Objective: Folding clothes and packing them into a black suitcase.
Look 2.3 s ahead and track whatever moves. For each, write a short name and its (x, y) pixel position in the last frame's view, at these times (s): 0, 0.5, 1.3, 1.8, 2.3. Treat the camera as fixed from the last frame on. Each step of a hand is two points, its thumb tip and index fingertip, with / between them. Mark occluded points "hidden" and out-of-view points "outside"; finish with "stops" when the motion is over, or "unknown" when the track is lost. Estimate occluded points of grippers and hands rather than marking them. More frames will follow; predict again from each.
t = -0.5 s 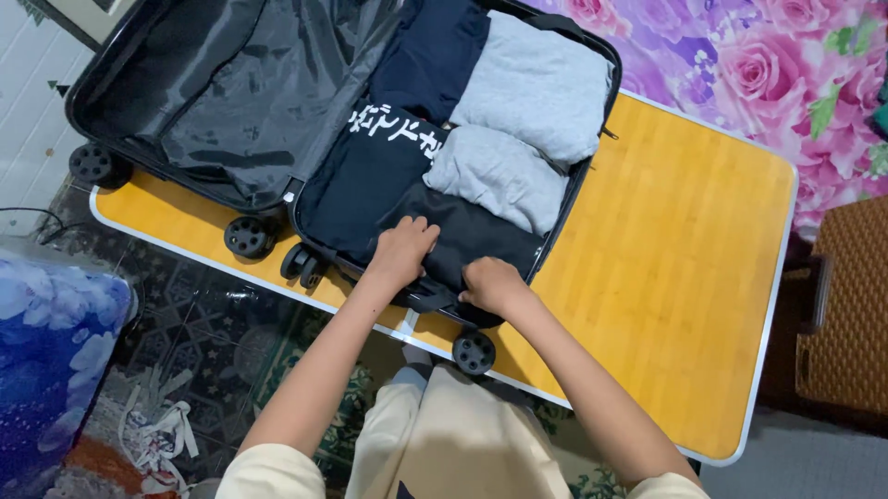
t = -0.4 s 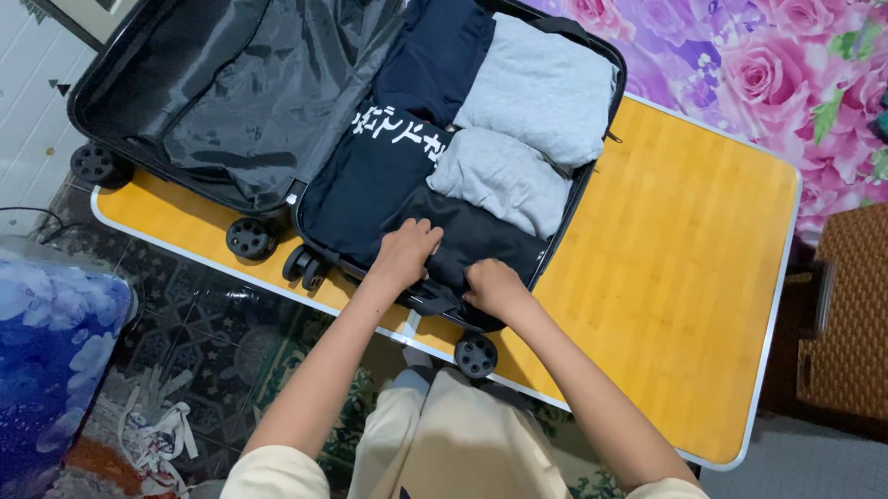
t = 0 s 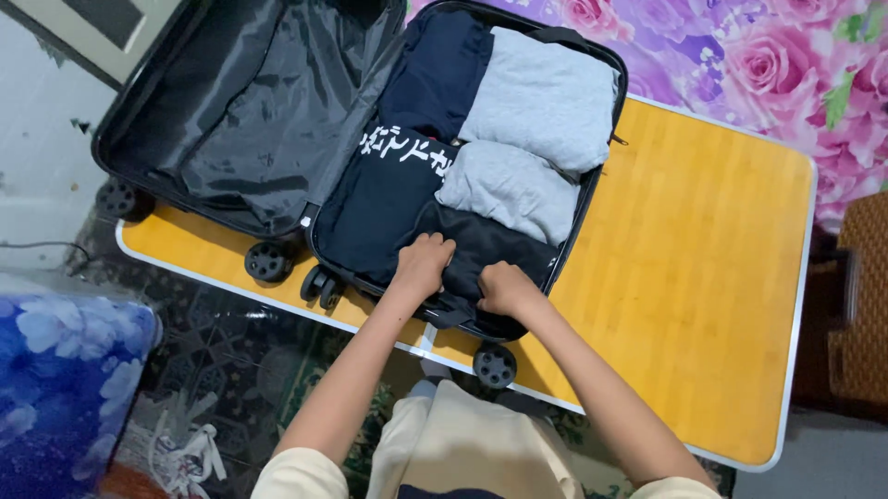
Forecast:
woven-pattern brown plastic drawer: (860, 298) (860, 298) (819, 281) (817, 275) (785, 293)
folded plain black garment: (483, 252) (471, 277) hidden hidden hidden
left hand: (437, 277)/(445, 257) (627, 276)/(620, 245) outside/(884, 299) outside outside
right hand: (483, 302)/(489, 293) (670, 281)/(659, 275) outside outside outside

